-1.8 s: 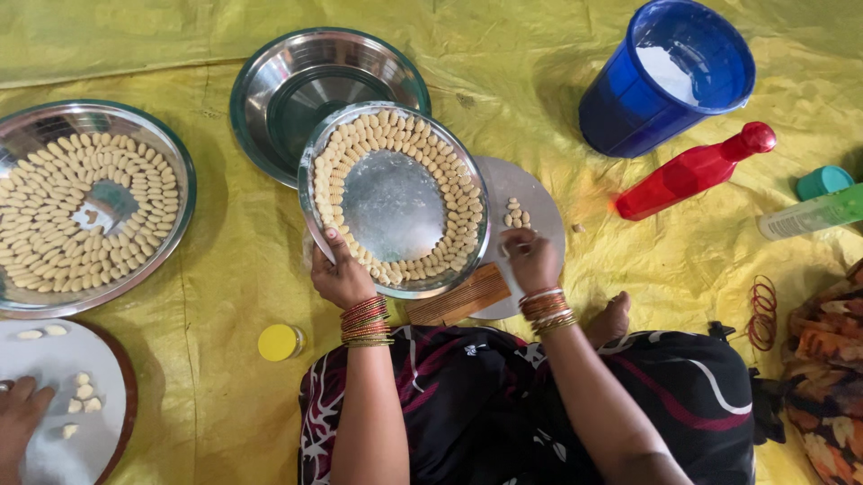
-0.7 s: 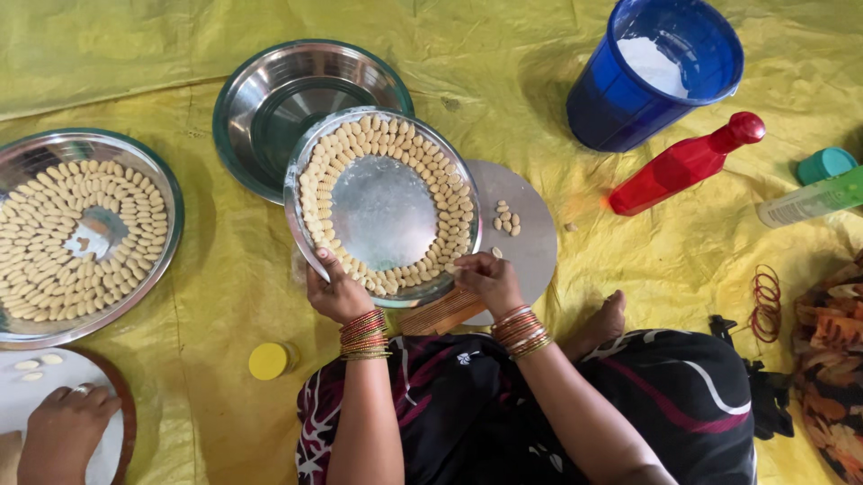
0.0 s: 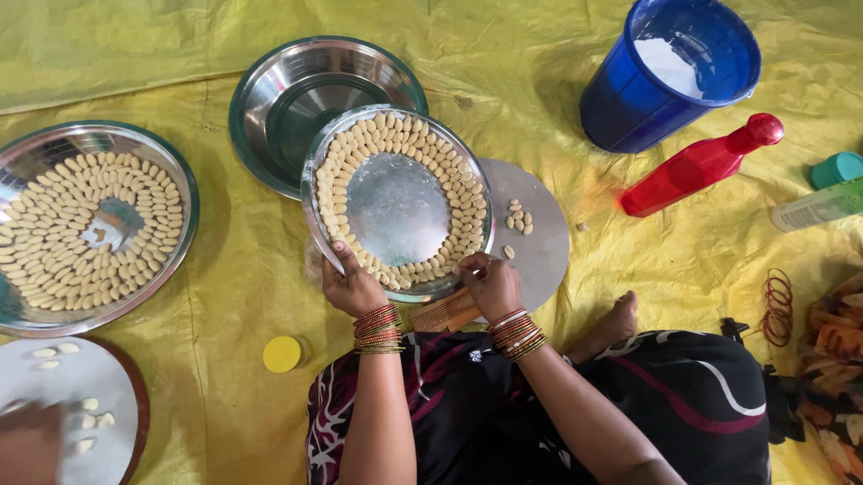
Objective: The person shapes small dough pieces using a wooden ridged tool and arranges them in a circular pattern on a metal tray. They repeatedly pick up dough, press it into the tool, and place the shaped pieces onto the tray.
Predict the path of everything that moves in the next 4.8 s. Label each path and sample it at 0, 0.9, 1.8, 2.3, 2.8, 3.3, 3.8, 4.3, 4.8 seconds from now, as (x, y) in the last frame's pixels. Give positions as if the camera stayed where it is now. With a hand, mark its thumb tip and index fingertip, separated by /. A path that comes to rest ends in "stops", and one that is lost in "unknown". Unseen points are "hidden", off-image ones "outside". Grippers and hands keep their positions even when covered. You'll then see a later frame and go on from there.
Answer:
oval dough piece: hidden hidden (528, 228) (528, 228) (528, 228) (528, 228) (528, 227) (494, 253) (452, 271)
oval dough piece: (527, 218) (530, 215) (456, 267) (454, 271) (454, 270) hidden hidden hidden hidden
right hand: (462, 270)/(463, 265) (535, 218)/(533, 206) (463, 269)/(462, 264) (462, 270)/(459, 266) (458, 277)/(458, 269) (494, 258)/(491, 250) (531, 230)/(531, 224) (501, 255)/(497, 248) (456, 274)/(455, 268)

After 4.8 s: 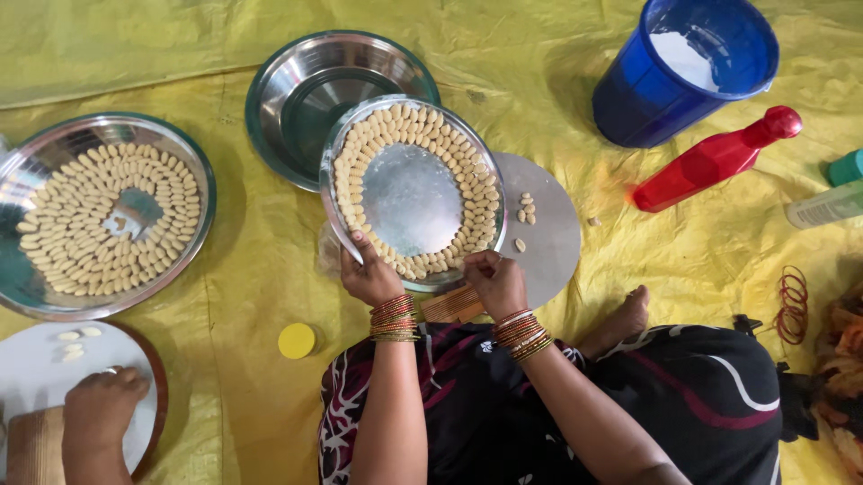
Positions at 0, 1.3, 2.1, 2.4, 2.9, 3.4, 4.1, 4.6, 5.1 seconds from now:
oval dough piece: (531, 218) (531, 218) (531, 218) (489, 249) (459, 270) (458, 265) (447, 268) hidden hidden
right hand: (469, 268)/(468, 262) (492, 249)/(490, 250) (533, 225)/(532, 216) (502, 248)/(494, 246) (463, 273)/(460, 265) (467, 270)/(462, 262) (452, 270)/(456, 265) (478, 251)/(476, 247) (531, 214)/(536, 210)

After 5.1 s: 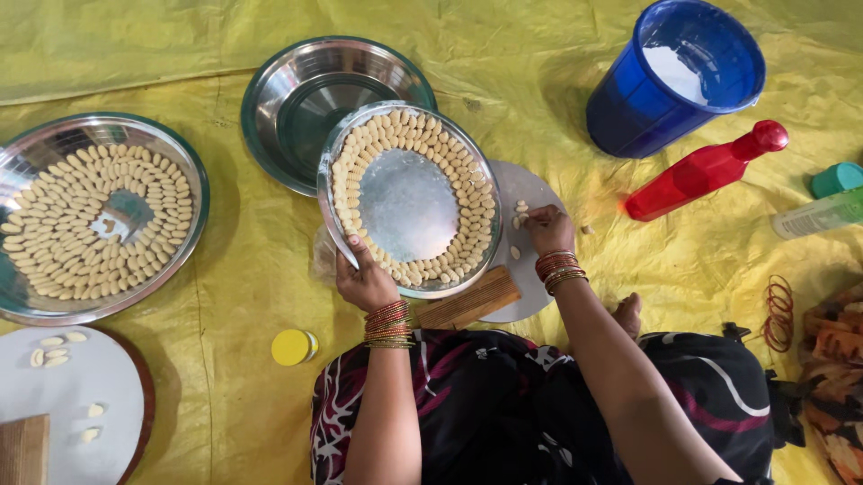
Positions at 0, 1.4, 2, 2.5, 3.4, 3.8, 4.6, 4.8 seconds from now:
oval dough piece: hidden (518, 207) (524, 206) (523, 206) (434, 275) (433, 276) hidden hidden
oval dough piece: (523, 217) (436, 275) hidden hidden hidden hidden hidden hidden
right hand: (528, 221)/(533, 217) (440, 279)/(447, 273) (533, 208)/(532, 198) (534, 214)/(530, 204) (439, 277)/(440, 271) (455, 268)/(446, 257) (524, 231)/(525, 223) (523, 235)/(525, 224)

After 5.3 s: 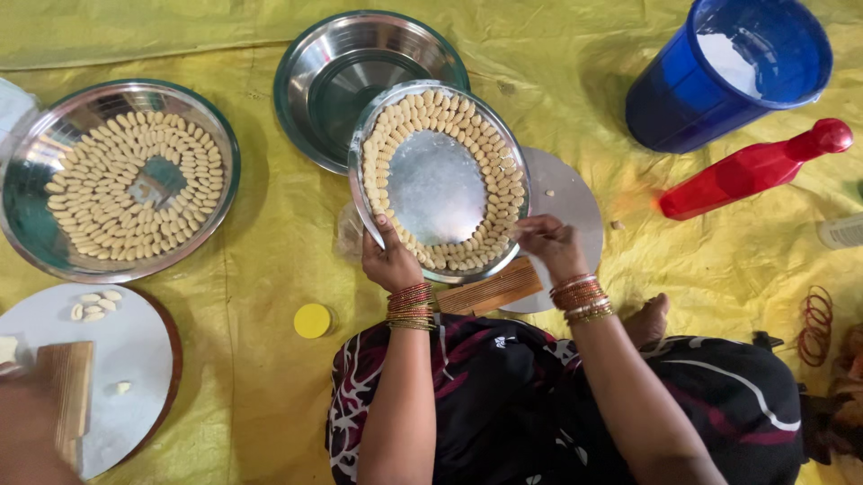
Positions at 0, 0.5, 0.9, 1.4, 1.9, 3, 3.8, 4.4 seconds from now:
small steel tray with rings of shaped dough: (438, 181) (438, 181) (437, 181) (437, 180) (437, 180) (477, 186) (507, 185) (561, 85)
oval dough piece: (516, 229) (455, 264) (453, 262) (451, 261) (451, 262) hidden hidden hidden
left hand: (381, 216)/(381, 215) (381, 215)/(381, 214) (380, 214)/(381, 213) (380, 215)/(381, 212) (379, 214)/(378, 212) (386, 214)/(393, 206) (414, 203)/(417, 196) (414, 203)/(422, 196)
right hand: (519, 234)/(519, 227) (462, 268)/(460, 259) (464, 262)/(464, 259) (455, 260)/(455, 256) (456, 261)/(454, 259) (558, 248)/(552, 229) (563, 255)/(558, 243) (586, 147)/(591, 137)

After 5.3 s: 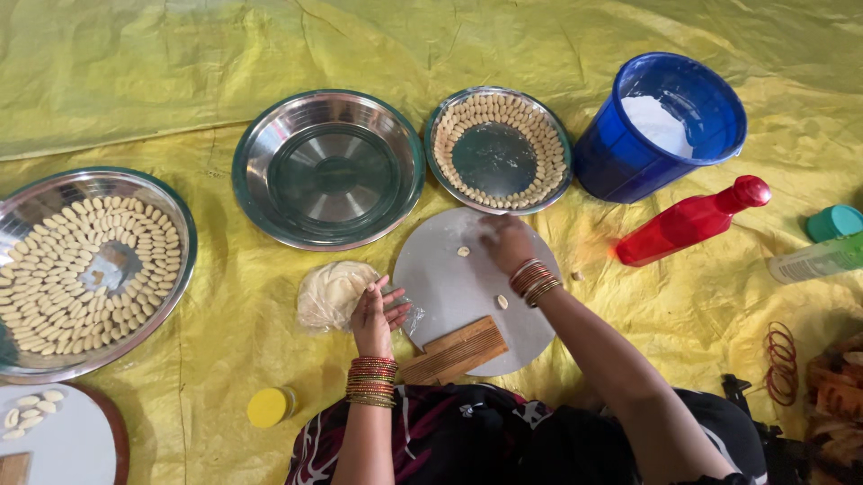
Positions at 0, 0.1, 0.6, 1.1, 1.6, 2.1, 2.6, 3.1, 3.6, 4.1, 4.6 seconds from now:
tiny dough scrap: (503, 255) (503, 255) (503, 255) (503, 255) (503, 255) (503, 255) (503, 255) (503, 255) (503, 255) (502, 282) (494, 298)
oval dough piece: (462, 251) (462, 250) (487, 204) (493, 194) stops
left hand: (370, 283)/(385, 276) (368, 284)/(384, 278) (366, 290)/(384, 286) (365, 293)/(384, 291) (366, 293)/(385, 291) (383, 293)/(392, 289) (384, 298)/(392, 295) (385, 298)/(393, 294) (386, 296)/(394, 292) (390, 295)/(394, 291) (397, 299)/(402, 296)
right hand: (483, 238)/(488, 224) (465, 250)/(467, 237) (491, 208)/(490, 200) (501, 190)/(493, 190) (505, 179)/(494, 175) (509, 252)/(502, 253) (495, 190)/(498, 190) (488, 194)/(500, 191) (502, 196)/(501, 196) (509, 286)/(504, 281) (502, 299)/(496, 297)

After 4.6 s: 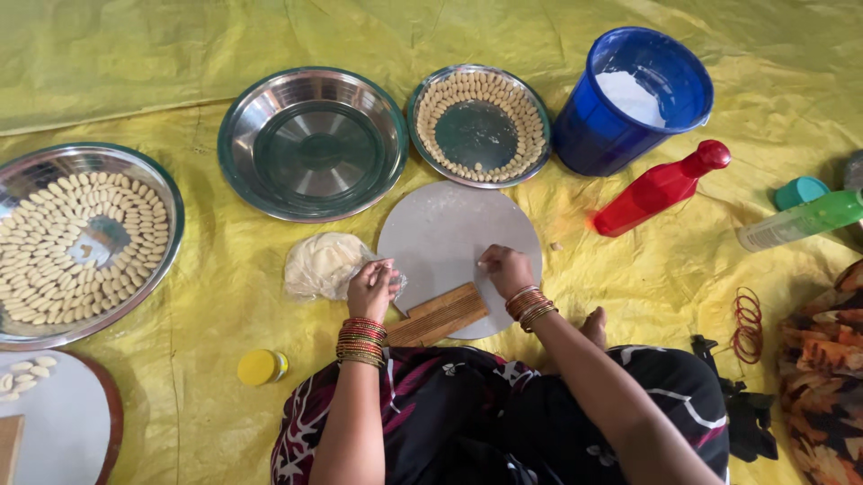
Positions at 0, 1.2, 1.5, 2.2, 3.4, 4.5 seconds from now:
ridged wooden shaping board: (437, 317) (444, 290) (441, 289) (445, 283) stops
oval dough piece: (481, 265) (523, 246) (529, 252) (513, 259) (473, 263) (464, 261)
tiny dough scrap: (481, 263) (512, 239) (520, 232) (509, 247) hidden hidden
left hand: (388, 264)/(393, 262) (454, 304)/(447, 270) (454, 299)/(445, 269) (459, 296)/(448, 264) (458, 263)/(458, 264) (456, 268)/(458, 270)
right hand: (490, 265)/(484, 263) (516, 238)/(509, 238) (524, 235)/(521, 243) (517, 246)/(509, 251) (475, 268)/(472, 259) (471, 260)/(467, 252)

